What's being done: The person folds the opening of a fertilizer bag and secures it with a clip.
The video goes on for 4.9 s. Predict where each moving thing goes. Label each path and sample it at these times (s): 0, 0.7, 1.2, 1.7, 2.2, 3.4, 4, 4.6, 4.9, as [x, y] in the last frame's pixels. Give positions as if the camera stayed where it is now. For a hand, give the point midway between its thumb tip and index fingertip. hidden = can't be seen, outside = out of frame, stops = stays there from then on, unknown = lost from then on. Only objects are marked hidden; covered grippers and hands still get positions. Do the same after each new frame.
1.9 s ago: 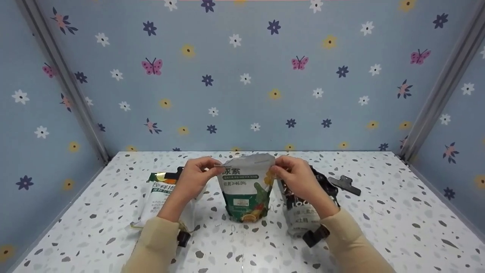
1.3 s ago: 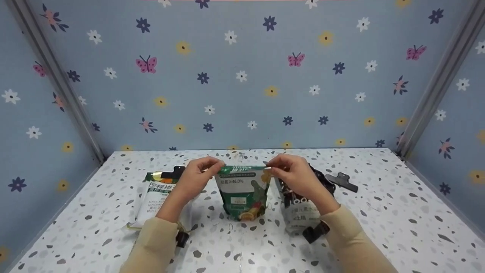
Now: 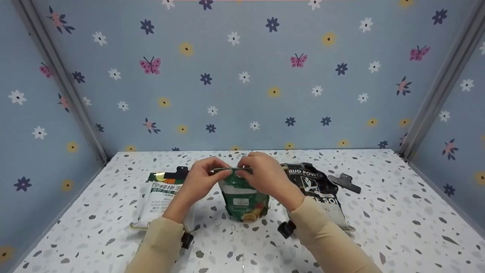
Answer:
right hand: [232, 169] [235, 170] [249, 172] [255, 171] [255, 168] [252, 165] [252, 165] [251, 159] [253, 150]

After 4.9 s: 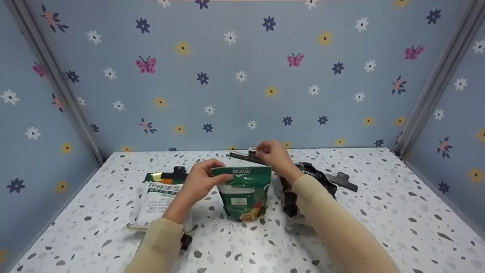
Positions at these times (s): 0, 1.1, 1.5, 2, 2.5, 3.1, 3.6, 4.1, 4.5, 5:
long silver metal clip: [249, 158] [248, 157] [242, 166] [239, 171] [239, 171] [240, 170] [241, 171] [242, 170] [242, 168] [242, 162]
left hand: [224, 170] [226, 167] [226, 167] [226, 170] [226, 172] [226, 172] [226, 173] [220, 181] [220, 181] [221, 176]
right hand: [250, 150] [250, 147] [243, 155] [238, 161] [236, 162] [249, 164] [257, 179] [257, 180] [259, 184] [256, 177]

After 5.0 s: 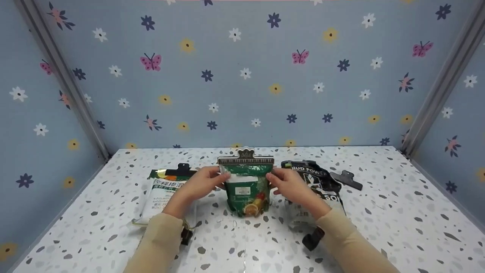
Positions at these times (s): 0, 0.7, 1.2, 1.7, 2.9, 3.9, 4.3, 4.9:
green fertilizer pouch: [247, 190] [247, 184] [247, 184] [246, 187] [244, 199] [237, 199] stops
long silver metal clip: [246, 159] [246, 154] [246, 154] [244, 158] [242, 177] stops
left hand: [225, 173] [224, 170] [226, 172] [225, 174] [223, 189] [223, 175] [241, 172] [288, 165]
right hand: [260, 174] [260, 172] [260, 173] [260, 177] [254, 194] [262, 176] [281, 167] [318, 164]

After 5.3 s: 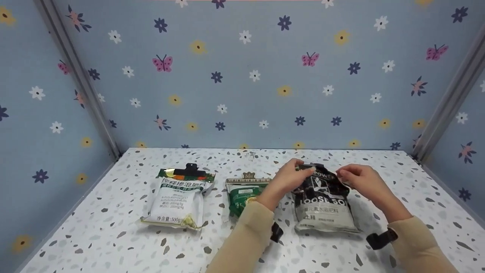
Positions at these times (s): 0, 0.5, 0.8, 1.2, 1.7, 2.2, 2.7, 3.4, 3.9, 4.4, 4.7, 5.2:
black and gray Bud Power bag: [323, 199] [322, 198] [322, 198] [323, 197] [324, 196] [326, 196] [327, 196] [328, 188] stops
left hand: [304, 161] [293, 161] [293, 161] [288, 156] [287, 153] [296, 156] [298, 156] [304, 149] [305, 150] [305, 151] [306, 151] [315, 149]
right hand: [332, 167] [329, 174] [330, 177] [333, 174] [339, 173] [343, 169] [345, 172] [349, 167] [350, 166] [346, 168] [345, 165] [340, 157]

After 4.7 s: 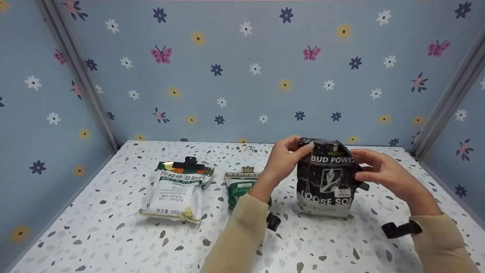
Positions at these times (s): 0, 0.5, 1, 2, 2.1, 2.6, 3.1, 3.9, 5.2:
black plastic clip: [363, 186] [363, 186] hidden hidden hidden hidden hidden hidden [359, 177]
left hand: [306, 145] [315, 144] [326, 149] stops
right hand: [344, 160] [339, 152] [335, 158] [340, 168] [344, 171] [348, 175] [349, 175] [350, 165] [346, 171]

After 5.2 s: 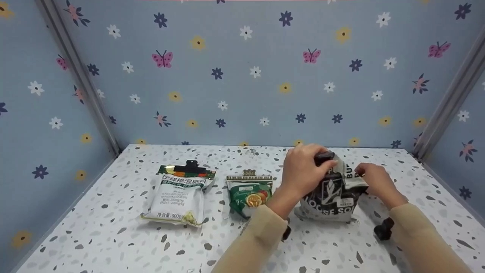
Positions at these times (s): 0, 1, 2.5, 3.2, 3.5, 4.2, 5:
black and gray Bud Power bag: [331, 190] [331, 189] [330, 189] [330, 187] [328, 186] [325, 181] [325, 185]
black plastic clip: [361, 179] [372, 163] [351, 169] [348, 166] [347, 165] [341, 157] [337, 157]
left hand: [327, 154] [327, 155] [327, 152] [320, 148] [310, 145] [297, 173] [292, 172]
right hand: [348, 173] [367, 149] [347, 157] [342, 165] [341, 180] [338, 170] [340, 170]

